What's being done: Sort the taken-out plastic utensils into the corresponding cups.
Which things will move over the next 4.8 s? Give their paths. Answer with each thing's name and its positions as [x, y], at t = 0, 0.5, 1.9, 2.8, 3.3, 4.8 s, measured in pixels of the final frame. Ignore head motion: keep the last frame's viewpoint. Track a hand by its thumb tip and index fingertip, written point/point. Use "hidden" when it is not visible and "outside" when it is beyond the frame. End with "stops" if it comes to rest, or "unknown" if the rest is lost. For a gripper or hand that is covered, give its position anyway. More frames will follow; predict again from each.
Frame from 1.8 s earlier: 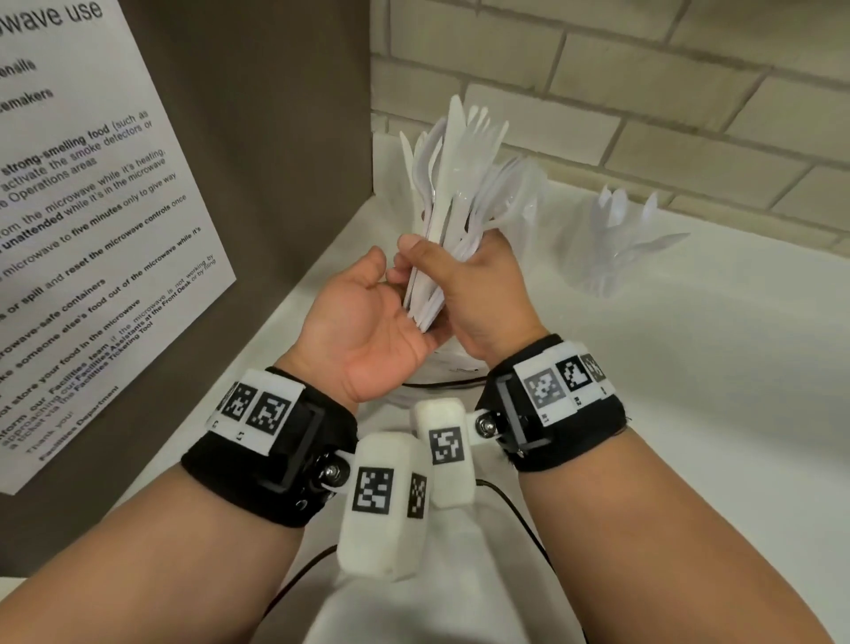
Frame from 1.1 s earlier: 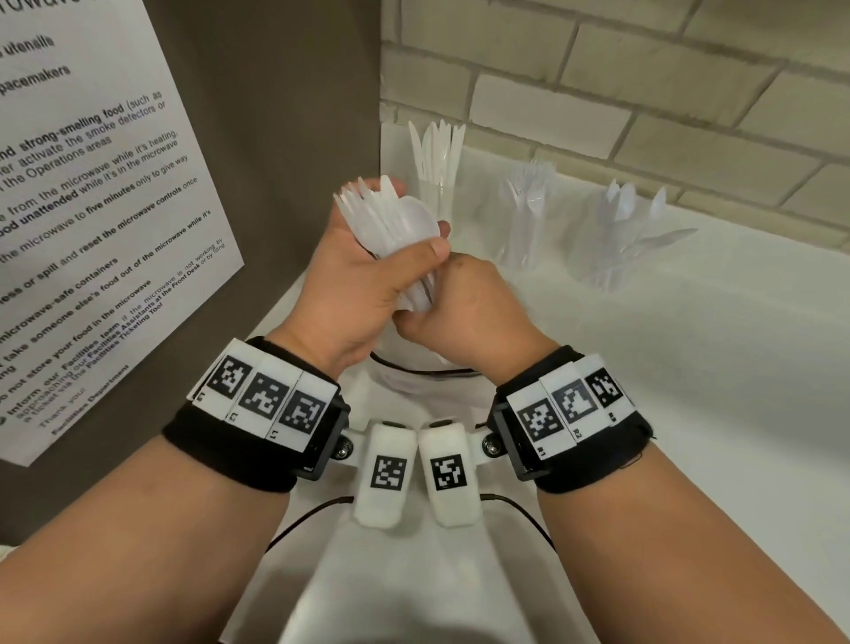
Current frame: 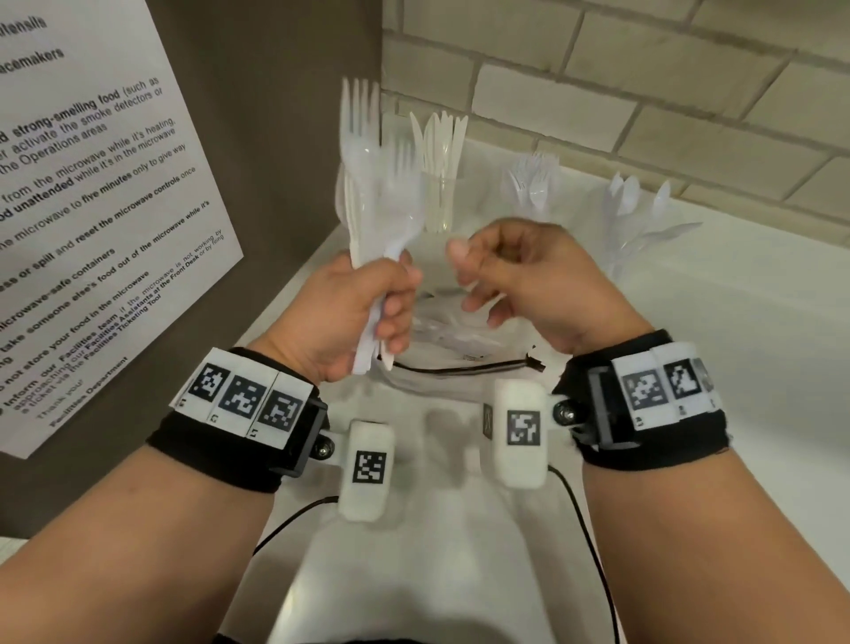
bunch of white plastic utensils: [377, 232] [414, 278] [424, 306] [412, 287] [428, 290] [365, 263]
small bunch of white plastic knives: hidden hidden [536, 121] [491, 221] [485, 192] [500, 32]
left hand: [420, 275]/[404, 283] [437, 342]/[430, 335] [447, 341]/[453, 302] [453, 298]/[432, 276] [452, 300]/[437, 260] [380, 245]/[394, 239]
right hand: [444, 247]/[460, 260] [452, 220]/[435, 193] [511, 82]/[514, 112] [468, 184]/[464, 196] [412, 202]/[440, 218] [474, 0]/[458, 20]

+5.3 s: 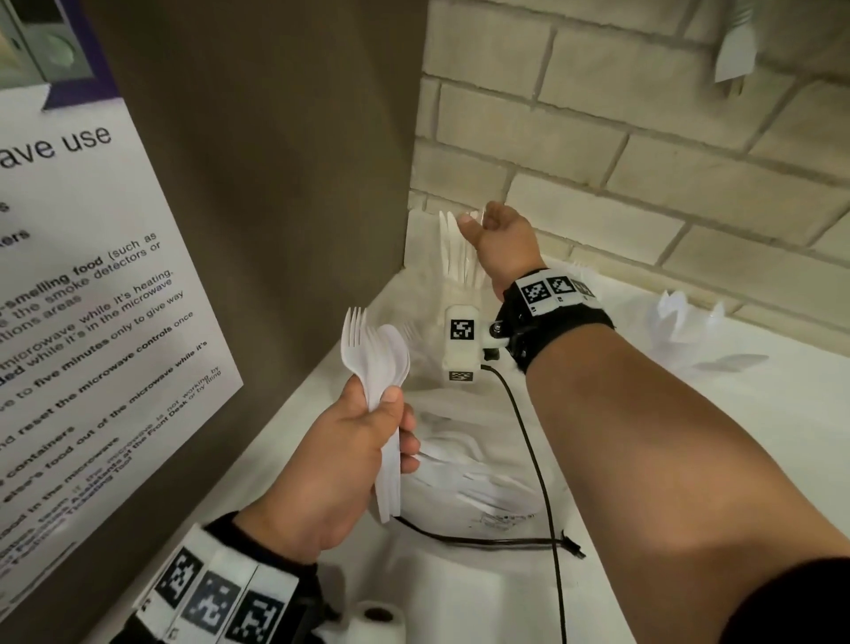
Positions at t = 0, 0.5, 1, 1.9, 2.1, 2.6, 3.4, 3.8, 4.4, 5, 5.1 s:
bunch of white plastic utensils: [382, 405] [372, 411] [363, 406] [394, 400] [400, 404] [419, 448] [427, 487] [430, 484] [441, 447] stops
small bunch of white plastic forks: hidden hidden hidden [455, 381] [474, 375] [486, 396] [507, 390] [520, 385] [657, 248] [638, 278] hidden
left hand: [398, 387]/[413, 376] [391, 388]/[407, 380] [386, 386]/[398, 369] [413, 385]/[432, 374] [417, 393]/[440, 385] [435, 431]/[479, 460] [445, 468]/[491, 489] [448, 463]/[490, 471] [466, 407]/[488, 427] stops
right hand: [459, 214]/[489, 207] [456, 269]/[445, 271] [448, 344]/[448, 347] [436, 351]/[425, 365] [468, 339]/[459, 360] [442, 362]/[433, 398] [454, 368]/[434, 360] [488, 340]/[480, 375] [637, 227]/[614, 243] [603, 240]/[628, 245] [634, 231]/[645, 241]

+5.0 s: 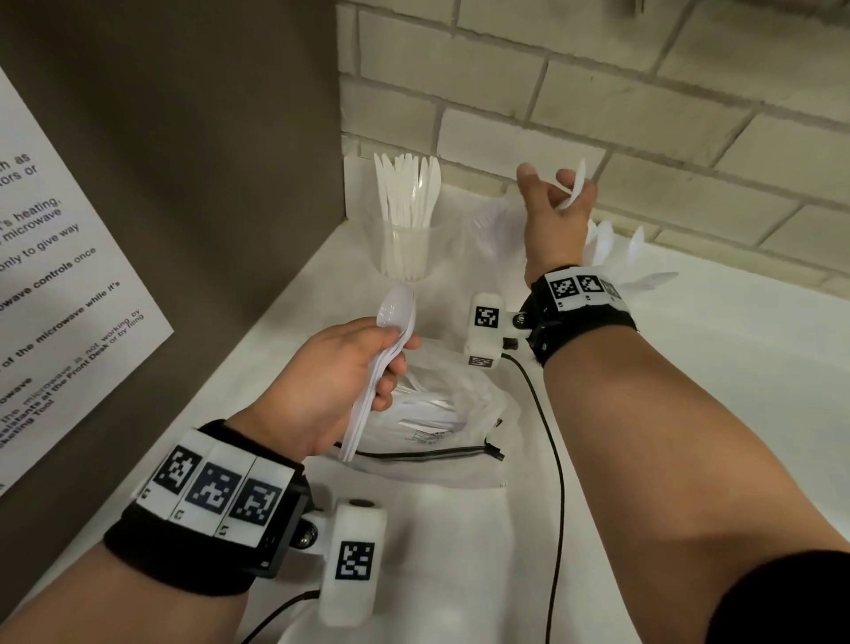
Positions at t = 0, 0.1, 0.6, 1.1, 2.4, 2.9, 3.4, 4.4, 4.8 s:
bunch of white plastic utensils: [376, 372] [375, 372] [383, 360] [492, 322] hidden hidden hidden hidden hidden
bunch of white plastic utensils: hidden hidden hidden hidden [391, 399] [388, 396] [382, 385] [417, 369] [432, 332]
clear plastic zip bag: [428, 414] [428, 414] [428, 414] [428, 414] [389, 412] [385, 417] [379, 422] [381, 430] [407, 441]
left hand: [397, 331]/[419, 348] [397, 331]/[419, 348] [403, 313]/[416, 329] [430, 353]/[418, 341] [375, 426]/[354, 357] [371, 431]/[369, 357] [357, 407]/[364, 345] [391, 427]/[363, 344] [373, 387]/[369, 375]
right hand: [525, 168]/[552, 175] [553, 158]/[566, 169] [514, 193]/[514, 179] [538, 269]/[526, 256] [401, 434]/[407, 384] [387, 446]/[418, 386] [386, 439]/[403, 398] [390, 387]/[398, 388] [395, 328]/[399, 345]

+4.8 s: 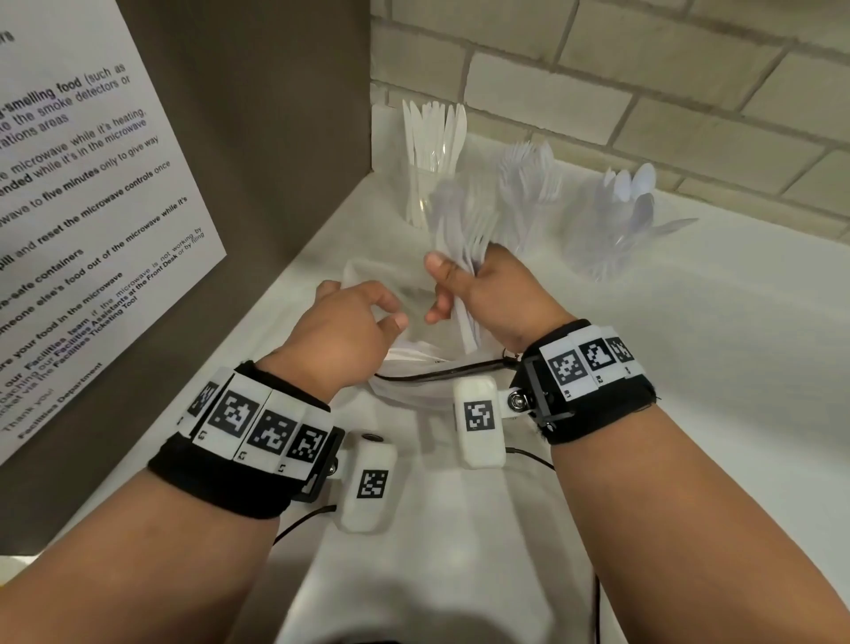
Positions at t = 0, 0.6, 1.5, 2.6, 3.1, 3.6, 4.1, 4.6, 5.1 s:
bunch of white plastic utensils: [460, 259] [466, 190] [372, 228] [388, 260] [379, 269] [388, 273] [388, 277] [374, 271] [366, 279]
pair of white plastic knives: hidden hidden hidden hidden [411, 229] [465, 203] [469, 199] [539, 42] hidden
left hand: [404, 310]/[400, 303] [374, 224]/[446, 241] [413, 206]/[367, 151] [426, 262]/[438, 274] [410, 250]/[432, 267] [421, 268]/[442, 255] [411, 247]/[437, 266] [401, 246]/[408, 267] [389, 254]/[401, 273]
right hand: [426, 253]/[429, 272] [410, 191]/[428, 178] [364, 319]/[396, 326] [397, 217]/[419, 202] [402, 212]/[424, 188] [459, 147]/[453, 150] [484, 128]/[468, 147] [552, 6]/outside [441, 105]/[442, 102]

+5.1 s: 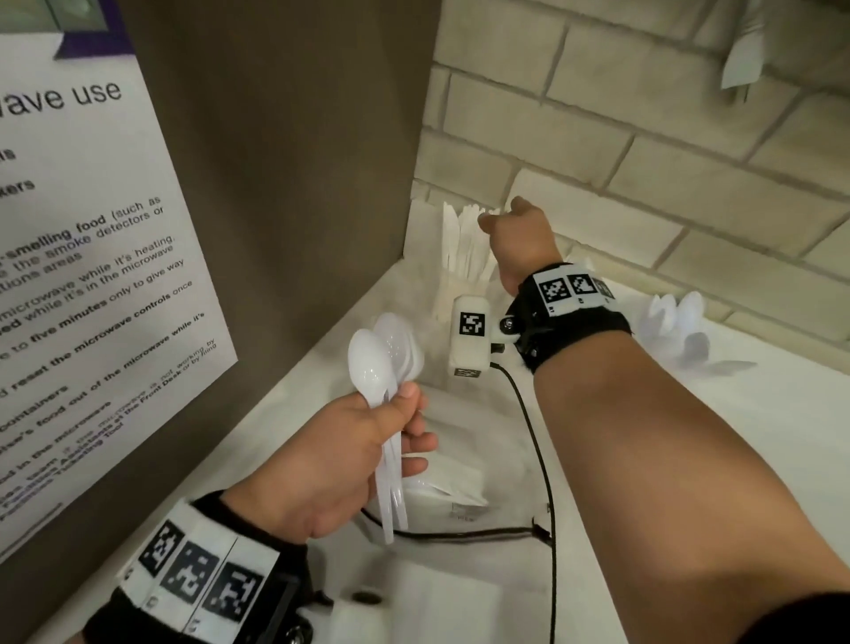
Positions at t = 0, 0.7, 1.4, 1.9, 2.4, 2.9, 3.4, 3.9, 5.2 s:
bunch of white plastic utensils: [386, 412] [428, 457] [423, 500] [431, 481] [437, 452] [439, 448] [457, 443] [497, 487] hidden
small bunch of white plastic forks: hidden [484, 453] [537, 486] [530, 462] [740, 246] hidden hidden hidden hidden
left hand: [416, 386]/[427, 410] [472, 440]/[498, 446] [480, 486]/[512, 503] [475, 463]/[502, 491] [494, 432]/[486, 428] [481, 443]/[487, 426] [495, 424]/[515, 437] [556, 489]/[541, 492] [446, 457]/[460, 443]
right hand: [484, 219]/[485, 214] [503, 391]/[476, 373] [482, 419]/[480, 421] [501, 399]/[493, 394] [768, 192]/[774, 170] [615, 247]/[635, 229] [592, 249]/[580, 242] [528, 406]/[521, 408] [687, 307]/[684, 299]

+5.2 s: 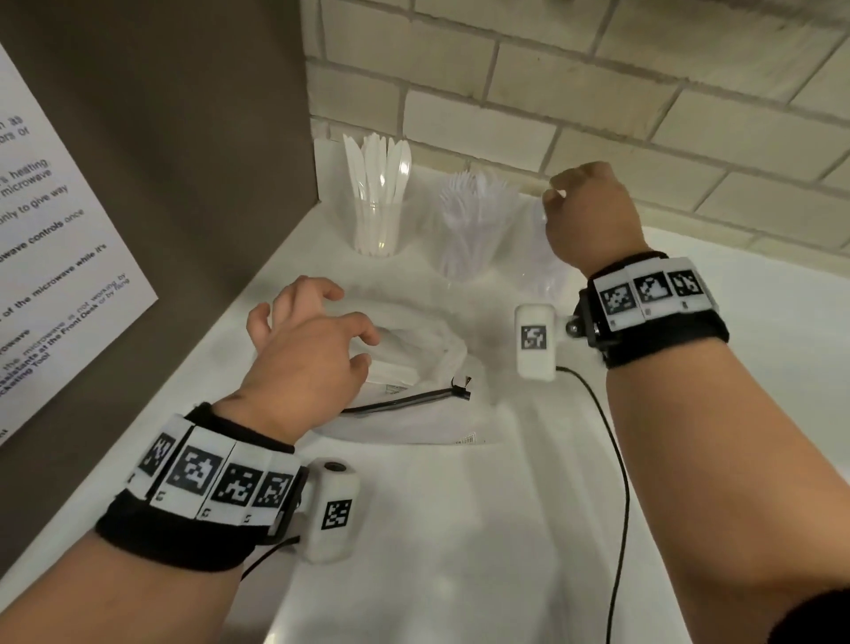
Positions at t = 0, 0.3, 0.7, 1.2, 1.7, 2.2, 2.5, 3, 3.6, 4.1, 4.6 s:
bunch of white plastic utensils: [385, 369] [385, 369] [366, 417] [375, 373] [365, 372] [401, 347] [400, 335] [382, 349] [406, 303] [321, 356] [322, 311]
clear plastic zip bag: [398, 372] [398, 372] [362, 400] [362, 380] [342, 387] [345, 404] [349, 422] stops
left hand: [370, 350]/[381, 337] [327, 368]/[342, 343] [342, 424]/[349, 338] [350, 408]/[350, 324] [328, 364]/[331, 322] [344, 391]/[357, 386] [392, 406]/[365, 379] [375, 392]/[355, 368] [364, 335]/[345, 305] [369, 308]/[338, 274] [342, 283]/[278, 223]
right hand: [554, 190]/[556, 186] [395, 319]/[383, 312] [375, 469]/[383, 388] [381, 427]/[376, 385] [353, 419]/[351, 383] [380, 335]/[384, 316] [384, 299]/[391, 288] [359, 369]/[373, 338] [378, 285]/[379, 284] [304, 415]/[306, 355] [336, 384]/[339, 367]

